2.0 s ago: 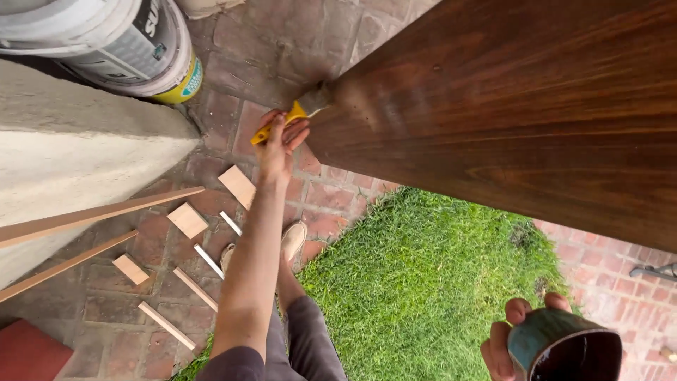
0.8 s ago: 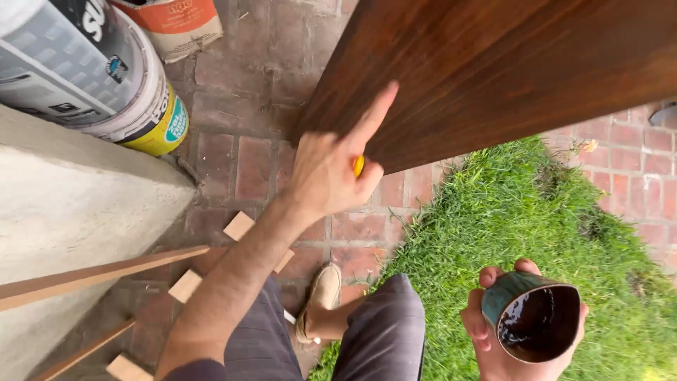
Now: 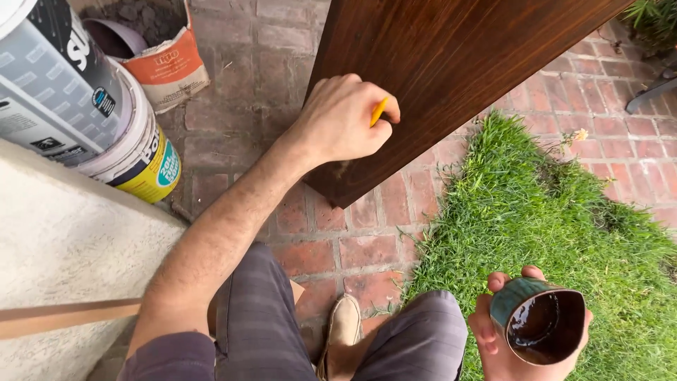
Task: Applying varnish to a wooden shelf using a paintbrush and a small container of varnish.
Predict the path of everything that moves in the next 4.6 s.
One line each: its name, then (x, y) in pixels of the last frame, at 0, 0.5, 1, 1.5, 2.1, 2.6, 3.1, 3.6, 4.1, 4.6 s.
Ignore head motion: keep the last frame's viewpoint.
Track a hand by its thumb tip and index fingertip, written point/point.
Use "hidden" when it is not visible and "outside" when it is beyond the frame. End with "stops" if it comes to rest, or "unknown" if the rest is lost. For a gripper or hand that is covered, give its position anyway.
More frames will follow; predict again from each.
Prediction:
yellow-handled paintbrush: (374, 116) (428, 248) (420, 256) (374, 233) (356, 224) (340, 196) (469, 67) (491, 85) hidden hidden
small green varnish container: (540, 321) (430, 263) (413, 263) (419, 230) (423, 207) (408, 199) (492, 197) outside hidden hidden
left hand: (384, 122)/(402, 116) (428, 227)/(427, 241) (430, 252)/(419, 257) (358, 207)/(362, 221) (331, 213)/(333, 219) (283, 178)/(311, 198) (443, 101)/(424, 84) (482, 93)/(477, 88) unknown
right hand: (581, 310)/(526, 275) (465, 251)/(421, 236) (441, 258)/(403, 241) (457, 228)/(407, 213) (466, 203)/(408, 194) (455, 196)/(392, 186) (544, 192)/(472, 171) unknown

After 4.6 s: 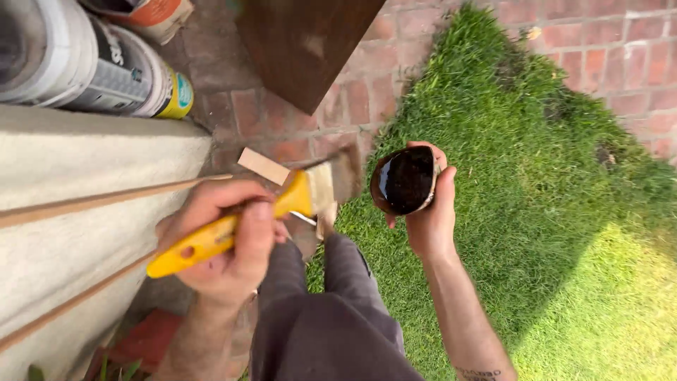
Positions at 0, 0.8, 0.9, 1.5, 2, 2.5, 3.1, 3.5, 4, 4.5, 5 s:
yellow-handled paintbrush: (290, 199) (260, 154) (232, 127) (279, 99) (267, 49) (326, 98) (293, 71) (317, 55) (262, 47) (343, 70) (303, 89)
small green varnish container: (405, 180) (373, 136) (369, 113) (452, 151) (463, 176) (451, 174) (461, 178) (466, 177) (467, 176) (470, 179) (478, 179)
left hand: (268, 193)/(269, 190) (209, 138)/(222, 146) (184, 124)/(199, 126) (272, 103)/(272, 102) (279, 76)/(264, 62) (336, 133)/(324, 115) (314, 117)/(296, 96) (336, 113)/(313, 84) (270, 108)/(256, 82) (351, 80)/outside (308, 63)/outside
right hand: (453, 168)/(412, 149) (416, 123)/(378, 102) (422, 102)/(377, 82) (500, 144)/(445, 129) (509, 168)/(465, 149) (495, 168)/(443, 151) (508, 174)/(463, 152) (513, 169)/(456, 152) (515, 167)/(457, 149) (520, 171)/(461, 153) (527, 173)/(468, 155)

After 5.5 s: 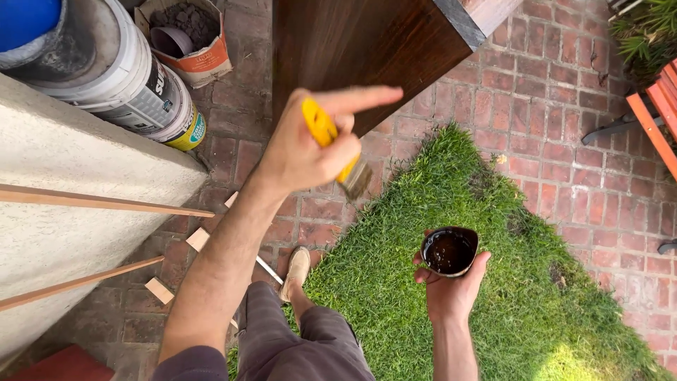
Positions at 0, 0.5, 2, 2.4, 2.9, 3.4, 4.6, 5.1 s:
yellow-handled paintbrush: (338, 151) (361, 267) (370, 239) (389, 183) (368, 247) (347, 93) (291, 154) (306, 154)
small green varnish container: (450, 252) (440, 234) (477, 218) (486, 223) (466, 212) (479, 221) (485, 224) (461, 232)
left hand: (357, 147)/(400, 107) (385, 265)/(415, 224) (364, 224)/(412, 178) (390, 176)/(436, 130) (362, 233)/(407, 189) (348, 95)/(379, 11) (276, 159)/(285, 134) (300, 160)/(303, 153)
right hand: (488, 251)/(443, 230) (485, 228)/(441, 204) (521, 209)/(469, 192) (532, 216)/(479, 196) (510, 204)/(460, 187) (522, 209)/(470, 194) (528, 217)/(478, 196) (494, 225)/(452, 212)

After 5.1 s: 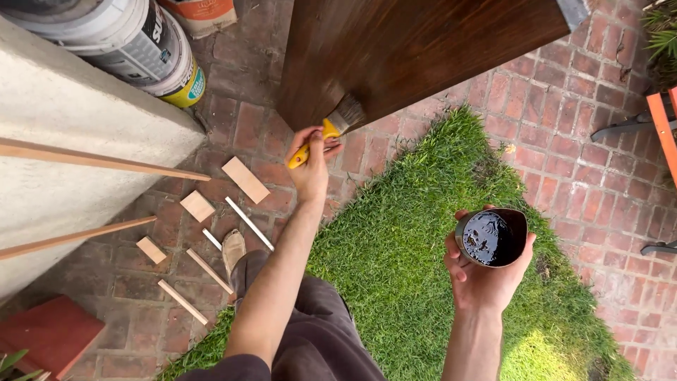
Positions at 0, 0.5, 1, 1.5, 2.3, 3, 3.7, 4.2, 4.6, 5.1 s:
yellow-handled paintbrush: (327, 131) (429, 103) (341, 134) (347, 226) (412, 264) (334, 179) (400, 274) (378, 271) (398, 73) (316, 136)
small green varnish container: (492, 237) (498, 249) (484, 246) (447, 227) (458, 211) (479, 220) (493, 223) (495, 227) (475, 233) (471, 231)
left hand: (319, 137)/(323, 130) (394, 112)/(409, 98) (319, 133)/(313, 96) (332, 199)/(340, 124) (410, 311)/(456, 302) (303, 191)/(295, 128) (384, 307)/(398, 295) (356, 303)/(369, 284) (362, 102)/(368, 81) (313, 137)/(313, 134)
right hand: (530, 234)/(486, 214) (544, 244)/(494, 224) (529, 240)/(480, 218) (492, 213)/(443, 195) (506, 203)/(448, 194) (530, 211)/(472, 192) (550, 212)/(476, 192) (553, 220)/(480, 197) (515, 223)/(465, 210) (512, 225)/(462, 210)

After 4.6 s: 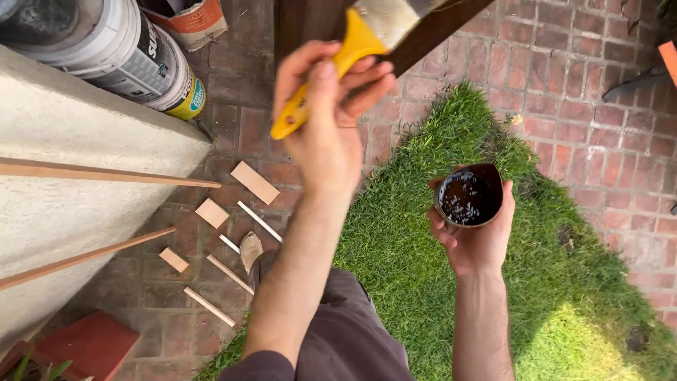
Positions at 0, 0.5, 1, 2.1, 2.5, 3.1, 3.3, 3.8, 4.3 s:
yellow-handled paintbrush: (360, 40) (308, 124) outside (406, 71) (333, 36) outside outside outside (291, 52)
small green varnish container: (469, 196) (469, 197) (490, 208) (496, 211) (493, 209) (494, 206) (498, 203) (492, 201) (473, 196)
left hand: (329, 73)/(332, 52) (305, 126)/(304, 122) (439, 10)/outside (414, 122)/(417, 105) (353, 82)/(357, 71) outside outside outside (278, 65)/(278, 66)
right hand: (506, 180)/(456, 174) (508, 185)/(458, 177) (536, 199)/(478, 186) (537, 204)/(484, 187) (530, 198)/(481, 185) (534, 196)/(483, 181) (534, 194)/(485, 181) (527, 187)/(481, 176) (504, 184)/(463, 175)

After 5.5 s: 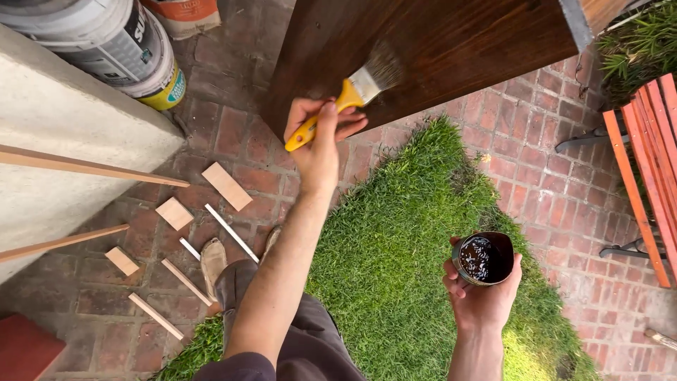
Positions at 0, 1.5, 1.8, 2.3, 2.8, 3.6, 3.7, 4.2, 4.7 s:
yellow-handled paintbrush: (347, 97) (336, 131) (311, 153) (311, 131) (312, 137) (316, 132) (338, 149) (339, 160) (362, 117)
small green varnish container: (483, 259) (492, 269) (488, 277) (505, 291) (456, 266) (446, 251) (445, 249) (461, 256) (484, 269)
left hand: (333, 108)/(333, 108) (324, 137)/(325, 139) (311, 155)/(309, 156) (311, 155)/(303, 137) (304, 150)/(305, 141) (307, 150)/(311, 138) (325, 160)/(328, 150) (323, 168)/(332, 159) (344, 145)/(354, 128)
right hand: (517, 253)/(475, 238) (525, 263)/(483, 249) (520, 270)/(479, 256) (541, 287)/(497, 266) (476, 255)/(448, 244) (464, 238)/(436, 228) (467, 239)/(436, 228) (486, 245)/(451, 231) (513, 258)/(476, 242)

